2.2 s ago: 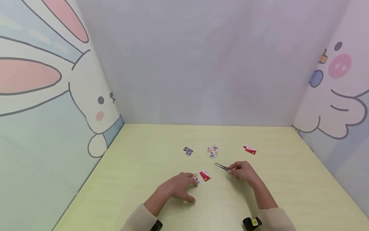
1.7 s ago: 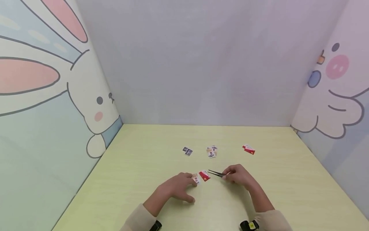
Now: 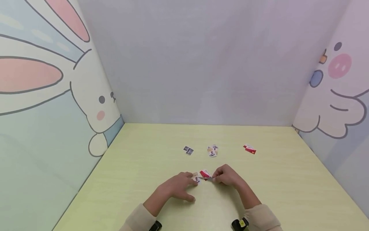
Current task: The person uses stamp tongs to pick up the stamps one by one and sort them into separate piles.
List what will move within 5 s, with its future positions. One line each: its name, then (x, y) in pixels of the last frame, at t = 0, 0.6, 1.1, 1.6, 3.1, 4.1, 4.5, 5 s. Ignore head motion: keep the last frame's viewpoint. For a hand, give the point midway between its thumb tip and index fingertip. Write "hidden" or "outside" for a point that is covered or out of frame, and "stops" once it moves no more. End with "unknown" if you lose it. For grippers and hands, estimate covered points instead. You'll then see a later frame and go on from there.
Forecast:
metal stamp tongs: (208, 178) (210, 177) (214, 175) (219, 172) (228, 161) stops
white illustrated stamp: (197, 178) (199, 177) (203, 175) (207, 170) (217, 157) (216, 153) stops
left hand: (196, 196) (198, 195) (200, 195) (202, 193) (207, 194) stops
right hand: (214, 182) (217, 181) (222, 180) (227, 177) (235, 167) (233, 164) (234, 164) (236, 167)

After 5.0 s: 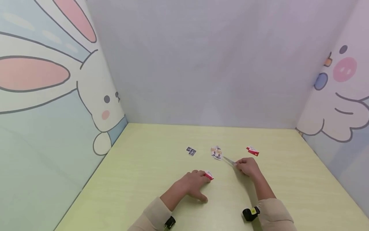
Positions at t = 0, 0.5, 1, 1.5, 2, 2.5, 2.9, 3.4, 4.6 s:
metal stamp tongs: (231, 161) (230, 166) (224, 173) (220, 176) (219, 177) (220, 176) (220, 177) (226, 176) (231, 176)
red and white stamp: (209, 175) (209, 175) (209, 175) (209, 175) (209, 175) (209, 175) (210, 175) (215, 176) (218, 177)
left hand: (209, 195) (209, 195) (209, 194) (209, 195) (209, 195) (210, 194) (212, 193) (215, 191) (219, 196)
right hand: (238, 168) (237, 172) (232, 178) (228, 180) (227, 181) (227, 180) (228, 181) (234, 181) (239, 181)

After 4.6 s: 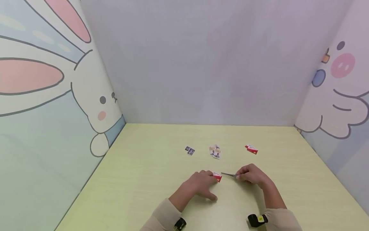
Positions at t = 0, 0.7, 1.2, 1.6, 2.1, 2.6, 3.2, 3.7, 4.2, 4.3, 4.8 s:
metal stamp tongs: (230, 175) (231, 174) (230, 177) (229, 175) (228, 177) (228, 178) (232, 177) (234, 178) (244, 174) (244, 173) (249, 169)
red and white stamp: (216, 176) (216, 177) (216, 177) (217, 177) (217, 177) (217, 177) (219, 176) (222, 176) (230, 171) (231, 171) (236, 165)
right hand: (238, 179) (240, 179) (238, 181) (237, 180) (237, 181) (237, 182) (240, 181) (243, 183) (252, 180) (254, 179) (258, 175)

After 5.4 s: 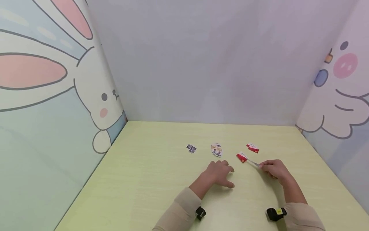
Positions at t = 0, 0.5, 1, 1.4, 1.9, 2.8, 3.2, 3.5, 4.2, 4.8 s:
metal stamp tongs: (255, 164) (259, 160) (260, 156) (260, 155) (260, 154) (265, 160) (267, 161) (267, 162) (260, 163) (255, 167)
red and white stamp: (242, 157) (247, 153) (249, 149) stops
left hand: (235, 182) (237, 180) (239, 177) (241, 175) (241, 176) (234, 181) (231, 184) (227, 183) (211, 177) (202, 174)
right hand: (263, 170) (267, 167) (268, 163) (268, 162) (268, 162) (273, 169) (275, 170) (275, 171) (268, 173) (262, 176)

